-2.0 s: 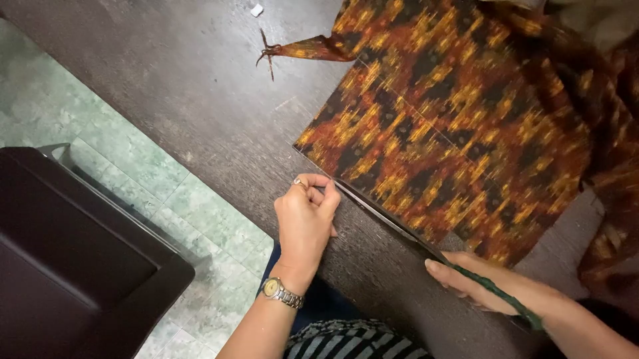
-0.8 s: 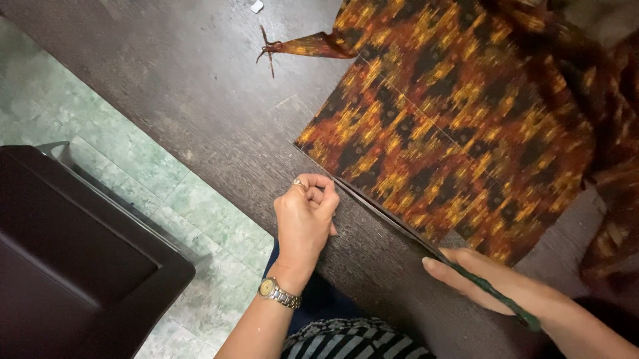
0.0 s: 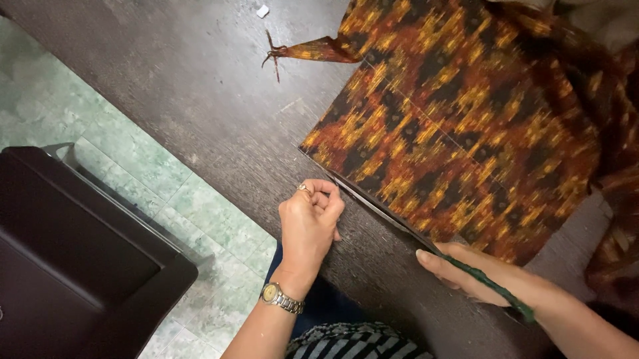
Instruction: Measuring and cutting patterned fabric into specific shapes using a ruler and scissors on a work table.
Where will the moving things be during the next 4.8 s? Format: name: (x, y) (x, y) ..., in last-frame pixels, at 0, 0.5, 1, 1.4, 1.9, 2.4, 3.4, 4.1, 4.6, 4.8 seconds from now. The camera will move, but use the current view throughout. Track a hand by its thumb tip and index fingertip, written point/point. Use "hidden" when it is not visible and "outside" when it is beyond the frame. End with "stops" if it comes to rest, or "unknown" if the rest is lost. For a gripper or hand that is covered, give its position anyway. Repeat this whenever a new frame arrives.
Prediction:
large green-handled scissors: (433, 248) (436, 249) (424, 241) (422, 241) (418, 235) (416, 233) (408, 226) (436, 250) (415, 227) (408, 212)
thin dark fabric strip: (336, 184) (330, 177) (327, 177) (326, 177) (326, 176) (326, 178) (325, 177) (292, 139) hidden hidden
left hand: (334, 195)/(333, 217) (328, 181)/(324, 189) (325, 185)/(328, 203) (326, 186)/(319, 212) (325, 186)/(327, 201) (325, 186)/(327, 196) (326, 186)/(328, 200) (281, 134)/(282, 143) (282, 37)/(277, 45) (289, 32)/(280, 34)
right hand: (416, 256)/(448, 278) (420, 258)/(453, 280) (405, 250)/(434, 276) (402, 253)/(438, 271) (399, 243)/(433, 264) (396, 244)/(435, 254) (386, 235)/(420, 251) (414, 325)/(428, 253) (382, 278)/(398, 236) (367, 263)/(389, 220)

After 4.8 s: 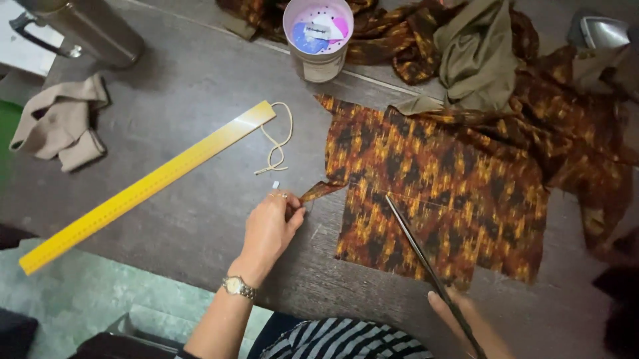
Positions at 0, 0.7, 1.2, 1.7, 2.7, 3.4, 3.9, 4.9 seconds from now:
large green-handled scissors: (436, 282) (420, 267) (430, 246) (423, 205) (413, 201) (487, 293) (488, 292) (480, 289)
triangular patterned fabric scrap: (318, 190) (330, 195) (332, 196) (333, 198) (332, 199) (318, 209) (322, 215) (277, 212)
left hand: (302, 211)/(297, 214) (329, 214)/(326, 198) (326, 205)/(323, 207) (326, 209)/(324, 213) (328, 209)/(323, 215) (310, 233)/(299, 203) (308, 222)/(311, 221) (348, 238)/(363, 227)
right hand: (431, 338)/(427, 291) (423, 274)/(421, 302) (435, 244)/(436, 279) (422, 213)/(443, 231) (408, 216)/(436, 219) (480, 306)/(483, 295) (474, 305)/(473, 303) (466, 300)/(476, 311)

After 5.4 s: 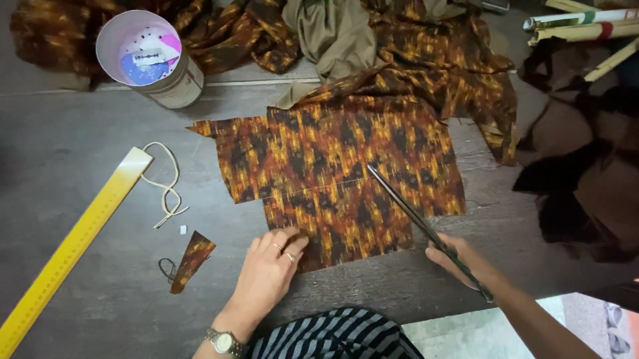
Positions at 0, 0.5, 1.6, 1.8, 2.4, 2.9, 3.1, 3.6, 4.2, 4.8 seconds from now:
large green-handled scissors: (431, 235) (446, 202) (466, 199) stops
left hand: (299, 253)/(306, 237) (327, 225)/(317, 183) (273, 239)/(274, 222) (276, 240)/(277, 224) (277, 240)/(278, 227) (276, 240)/(278, 230) (275, 240)/(277, 230) (275, 240)/(278, 230) (264, 235)/(265, 222) (264, 234)/(269, 226)
right hand: (422, 252)/(437, 259) (430, 219)/(438, 191) (450, 213)/(462, 223) (452, 213)/(464, 218) (449, 214)/(461, 224) (449, 217)/(458, 220) (449, 217)/(457, 220) (447, 219)/(456, 222) (449, 215)/(463, 226) (448, 216)/(457, 219)

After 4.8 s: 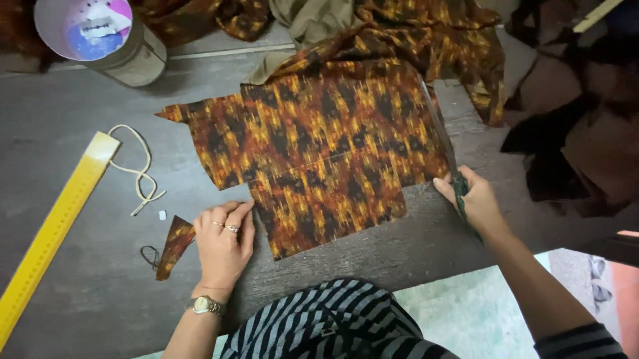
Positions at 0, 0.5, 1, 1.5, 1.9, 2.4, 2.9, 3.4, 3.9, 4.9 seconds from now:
large green-handled scissors: (452, 168) (450, 168) (452, 167) (459, 162) (462, 162) (469, 160) (466, 161) stops
yellow ruler: (46, 239) (46, 239) (46, 239) (46, 239) (46, 239) (46, 239) (46, 239) (46, 239) (46, 239) (84, 274)
small white tailor's chalk: (162, 214) (162, 214) (162, 214) (163, 215) (165, 215) (164, 209) (248, 210) (290, 223) (306, 216) (423, 210)
left hand: (247, 214)/(251, 205) (200, 218)/(204, 207) (50, 278)/(20, 274) (166, 216)/(153, 216) (167, 218)/(161, 219) (164, 211)/(158, 205) (248, 214)/(245, 208) (292, 226)/(289, 219) (301, 218)/(303, 211) (79, 280)/(67, 273)
right hand: (435, 182)/(445, 185) (437, 184)/(447, 189) (436, 183)/(448, 193) (440, 182)/(465, 175) (448, 183)/(470, 170) (458, 184)/(482, 167) (455, 184)/(482, 165) (409, 182)/(414, 172) (309, 217)/(308, 210) (424, 216)/(420, 209)

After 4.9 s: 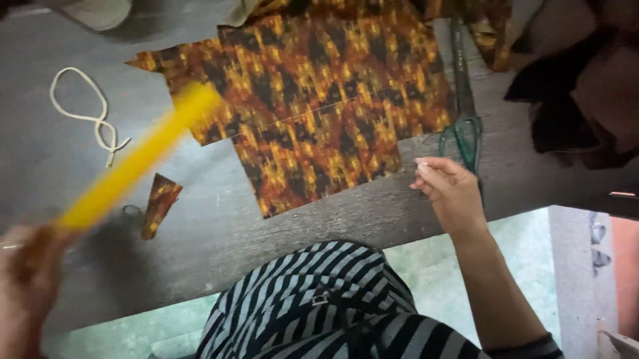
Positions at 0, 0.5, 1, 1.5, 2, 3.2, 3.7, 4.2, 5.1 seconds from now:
yellow ruler: (65, 229) (235, 214) (240, 212) (237, 215) (226, 220) (225, 219) (226, 216) stops
small white tailor's chalk: (420, 163) (426, 169) (411, 175) hidden hidden hidden hidden (414, 168) (415, 172)
left hand: (68, 241)/(54, 233) (239, 214)/(246, 202) (244, 210)/(254, 198) (247, 209)/(257, 197) (246, 208)/(252, 197) stops
right hand: (421, 168)/(417, 161) (433, 174)/(430, 165) (417, 175)/(410, 174) (418, 176)/(412, 175) (416, 176)/(411, 179) (414, 175)/(411, 179) (419, 176)/(415, 171) (419, 172)/(417, 163) (415, 177)/(413, 166)

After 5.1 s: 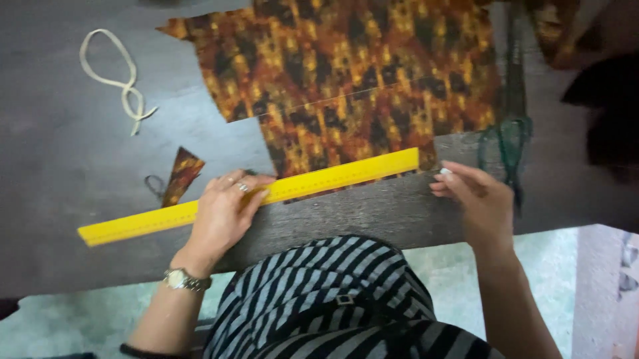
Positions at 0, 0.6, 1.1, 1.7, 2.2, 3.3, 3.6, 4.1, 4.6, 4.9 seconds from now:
yellow ruler: (250, 196) (253, 196) (223, 121) (230, 119) (229, 120) (218, 121) (221, 123) (222, 125) (219, 121) outside
small white tailor's chalk: (444, 172) (442, 157) (436, 128) (428, 123) (429, 121) (404, 84) (404, 84) (401, 84) (414, 120) (414, 123)
left hand: (267, 194)/(273, 185) (264, 191)/(272, 183) (238, 119)/(240, 103) (240, 117)/(246, 103) (240, 117)/(245, 105) (240, 114)/(247, 106) (235, 118)/(244, 110) (234, 121)/(245, 106) (236, 121)/(246, 109) (225, 10)/outside
right hand: (449, 178)/(447, 165) (444, 160)/(446, 154) (439, 130)/(439, 125) (430, 127)/(432, 120) (432, 124)/(434, 117) (405, 86)/(406, 80) (406, 86)/(406, 81) (403, 89)/(406, 81) (419, 127)/(416, 122) (423, 128)/(416, 123)

